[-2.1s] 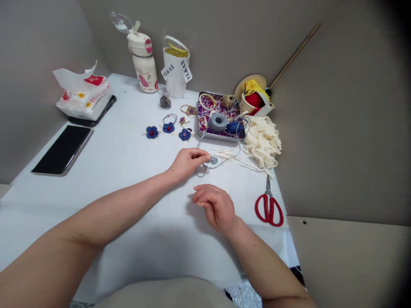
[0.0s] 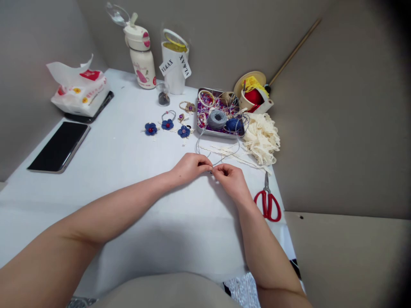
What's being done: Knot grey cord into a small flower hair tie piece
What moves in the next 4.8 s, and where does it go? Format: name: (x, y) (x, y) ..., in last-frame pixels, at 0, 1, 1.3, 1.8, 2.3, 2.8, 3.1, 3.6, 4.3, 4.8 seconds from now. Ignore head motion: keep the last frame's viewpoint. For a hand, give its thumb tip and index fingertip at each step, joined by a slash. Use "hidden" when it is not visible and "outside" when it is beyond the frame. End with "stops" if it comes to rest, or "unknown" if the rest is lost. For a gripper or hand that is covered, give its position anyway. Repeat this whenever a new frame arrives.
left hand: (211, 168)/(213, 170) (210, 168)/(211, 158) (209, 169)/(212, 162) stops
right hand: (213, 171)/(213, 174) (215, 168)/(215, 168) (214, 170)/(213, 171) (217, 163)/(216, 165) (216, 162)/(215, 165) (217, 162)/(216, 165) (215, 163)/(215, 166) (217, 162)/(217, 165) (216, 164)/(216, 167) (214, 165)/(214, 169)

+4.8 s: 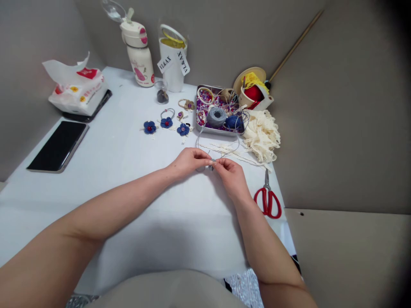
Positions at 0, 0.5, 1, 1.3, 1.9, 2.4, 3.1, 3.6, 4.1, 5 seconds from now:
small knotted grey cord flower with trailing cord: (211, 167) (210, 160) (208, 158) (207, 158) (212, 166) (211, 166) (212, 160) (211, 162) (209, 157) (211, 166)
left hand: (214, 163)/(212, 162) (212, 157)/(209, 157) (211, 155)/(208, 155) (210, 154)/(207, 155) (214, 163)/(211, 163) (213, 160)/(212, 162) (213, 157)/(211, 159) (214, 158)/(211, 159) (212, 151)/(209, 153) (215, 161)/(213, 162)
right hand: (214, 163)/(214, 166) (215, 166)/(215, 163) (214, 173)/(215, 177) (215, 171)/(215, 171) (214, 165)/(214, 166) (215, 165)/(215, 168) (220, 161)/(216, 161) (217, 164)/(216, 167) (231, 159)/(224, 158) (215, 163)/(215, 164)

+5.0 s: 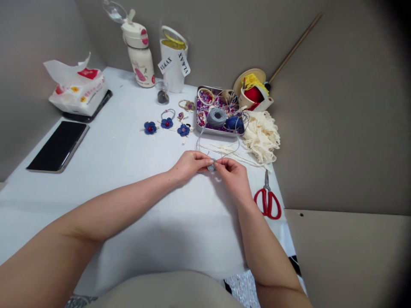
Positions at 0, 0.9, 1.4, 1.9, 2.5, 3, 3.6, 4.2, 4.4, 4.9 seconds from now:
small knotted grey cord flower with trailing cord: (211, 167) (211, 168) (208, 159) (209, 159) stops
left hand: (215, 162)/(213, 162) (215, 163)/(213, 164) (211, 153)/(210, 155) (211, 154)/(210, 156) (212, 155)/(211, 157) (213, 156)/(212, 158) (213, 156)/(212, 159) (214, 160)/(212, 161) stops
right hand: (215, 164)/(215, 165) (216, 163)/(215, 167) (224, 164)/(222, 158) (216, 165)/(213, 166) (219, 165)/(215, 166) stops

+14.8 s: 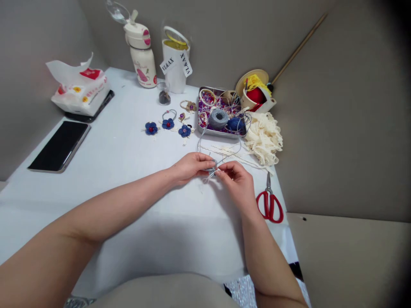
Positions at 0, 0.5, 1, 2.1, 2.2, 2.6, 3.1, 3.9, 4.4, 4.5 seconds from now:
small knotted grey cord flower with trailing cord: (213, 171) (212, 173) (210, 179) (207, 184) (207, 184) (206, 188) (204, 199) (213, 165) stops
left hand: (219, 165)/(216, 166) (220, 166)/(216, 170) (216, 174)/(216, 176) (216, 181)/(214, 183) (216, 181)/(214, 183) (216, 188)/(213, 187) (214, 199)/(212, 198) (216, 164)/(213, 164) stops
right hand: (218, 171)/(220, 170) (220, 170)/(222, 171) (218, 167)/(217, 168) (215, 168)/(216, 173) (215, 167)/(216, 173) (226, 158)/(226, 162) (238, 151)/(242, 160) (228, 161)/(223, 160) (217, 166)/(217, 166) (217, 167)/(216, 167)

